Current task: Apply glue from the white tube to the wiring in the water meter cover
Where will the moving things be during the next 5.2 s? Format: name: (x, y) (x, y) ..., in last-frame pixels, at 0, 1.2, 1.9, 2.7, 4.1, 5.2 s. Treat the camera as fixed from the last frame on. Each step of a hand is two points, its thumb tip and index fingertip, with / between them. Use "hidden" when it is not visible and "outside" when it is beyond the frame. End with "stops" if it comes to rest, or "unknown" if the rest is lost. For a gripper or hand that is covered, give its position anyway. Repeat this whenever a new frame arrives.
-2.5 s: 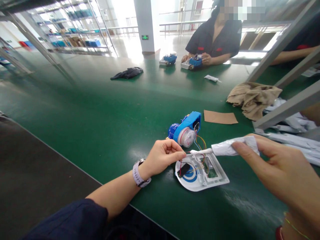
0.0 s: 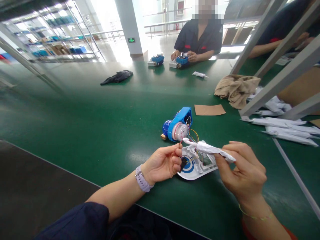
white glue tube: (211, 149) (210, 148) (212, 153) (218, 155) hidden (260, 148)
left hand: (179, 145)/(180, 146) (179, 145)/(181, 146) (183, 148)/(183, 149) (182, 161)/(180, 161) (186, 175)/(181, 176) (181, 156)/(181, 157)
right hand: (214, 151)/(216, 154) (214, 150)/(216, 153) (213, 154)/(213, 154) (223, 157)/(223, 159) unknown

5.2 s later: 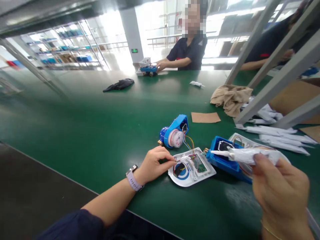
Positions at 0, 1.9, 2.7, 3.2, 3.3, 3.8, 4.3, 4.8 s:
white glue tube: (247, 155) outside outside outside outside outside (305, 142) (258, 147)
blue water meter body: (174, 133) (168, 86) stops
white meter cover with wiring: (191, 167) (182, 89) stops
blue water meter body: (233, 159) (233, 159) (226, 153) (188, 135) (185, 130) (185, 137) stops
white meter cover with wiring: (255, 145) (255, 145) (268, 156) (228, 154) (220, 152) (218, 155) (179, 178) (188, 179)
left hand: (176, 162)/(175, 163) (171, 84)/(169, 84) (299, 214)/(284, 187) (190, 172)/(187, 166) (188, 167)/(186, 164) (247, 207)/(240, 172) (165, 188)/(159, 172) (172, 179)/(170, 168)
right hand: (250, 152)/(247, 155) outside outside outside outside (308, 158)/(315, 152) (295, 151)/(303, 149) (258, 151)/(250, 150)

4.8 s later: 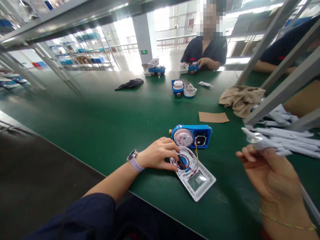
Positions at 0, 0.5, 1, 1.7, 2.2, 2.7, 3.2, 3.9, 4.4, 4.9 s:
white glue tube: (264, 143) (241, 146) (233, 154) (214, 163) (212, 163) (209, 159) (211, 159) (213, 161) (215, 162) (219, 163)
white meter cover with wiring: (194, 173) (205, 172) (205, 169) (199, 167) stops
left hand: (178, 171)/(177, 161) (198, 166)/(192, 164) (192, 171)/(194, 164) (189, 156)/(186, 153) (188, 156)/(184, 153) (188, 156)/(184, 152) (186, 151)/(185, 154) (186, 147)/(182, 153) (188, 151)/(185, 153) (188, 154)/(185, 153)
right hand: (263, 145)/(257, 146) (239, 149)/(237, 149) (230, 156)/(230, 157) (215, 167)/(210, 162) (213, 166)/(211, 164) (212, 163)/(211, 160) (213, 162)/(212, 158) (214, 164)/(212, 162) (214, 164)/(213, 163) (220, 165)/(219, 167)

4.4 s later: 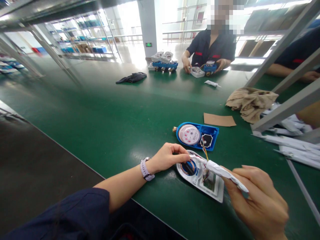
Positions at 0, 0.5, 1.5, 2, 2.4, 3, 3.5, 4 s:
white glue tube: (223, 173) (229, 175) (236, 175) (236, 170) (230, 170) (235, 170) (233, 175) (233, 171)
left hand: (193, 158)/(188, 159) (193, 160)/(189, 159) (192, 162)/(188, 160) (191, 161)/(182, 161) (189, 158)/(187, 157) stops
right hand: (223, 175)/(222, 175) (229, 178)/(229, 180) (233, 176)/(232, 177) (235, 171)/(234, 178) (230, 172)/(230, 178) (233, 172)/(230, 174) (230, 174)/(226, 170) (232, 174)/(229, 170)

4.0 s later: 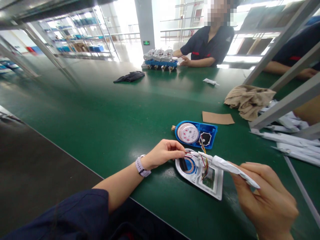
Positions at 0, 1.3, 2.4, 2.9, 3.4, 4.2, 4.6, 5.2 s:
white glue tube: (231, 169) (234, 168) (236, 172) (229, 178) (225, 180) (223, 175) (226, 173) (224, 170)
left hand: (189, 155)/(185, 155) (191, 156)/(186, 156) (193, 152)/(188, 155) (195, 153)/(189, 156) (195, 153)/(189, 156) (193, 149)/(186, 154) (191, 149)/(185, 154) (191, 148)/(184, 153)
right hand: (231, 171)/(228, 167) (231, 169)/(230, 171) (232, 170)/(232, 173) (224, 176)/(226, 176) (226, 181)/(225, 180) (223, 175)/(223, 174) (224, 173)/(222, 173) (223, 170)/(222, 169)

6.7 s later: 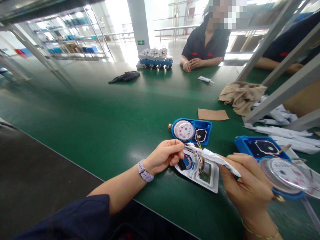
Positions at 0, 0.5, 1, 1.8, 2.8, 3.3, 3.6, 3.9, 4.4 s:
white glue tube: (218, 160) (220, 159) (224, 157) (228, 159) (227, 163) (231, 166) (229, 167) (230, 165) (237, 163)
left hand: (187, 144)/(181, 150) (187, 144)/(180, 149) (188, 147)/(182, 152) (185, 155)/(183, 157) (186, 161)/(185, 164) (187, 162)/(186, 164) (187, 162)/(185, 163) (187, 163)/(186, 165) (186, 164)/(186, 166)
right hand: (218, 161)/(218, 160) (217, 161)/(216, 158) (223, 158)/(224, 164) (227, 157)/(227, 163) (228, 161)/(227, 166) (232, 166)/(232, 171) (230, 168)/(230, 170) (233, 166)/(234, 170) (235, 162)/(234, 164)

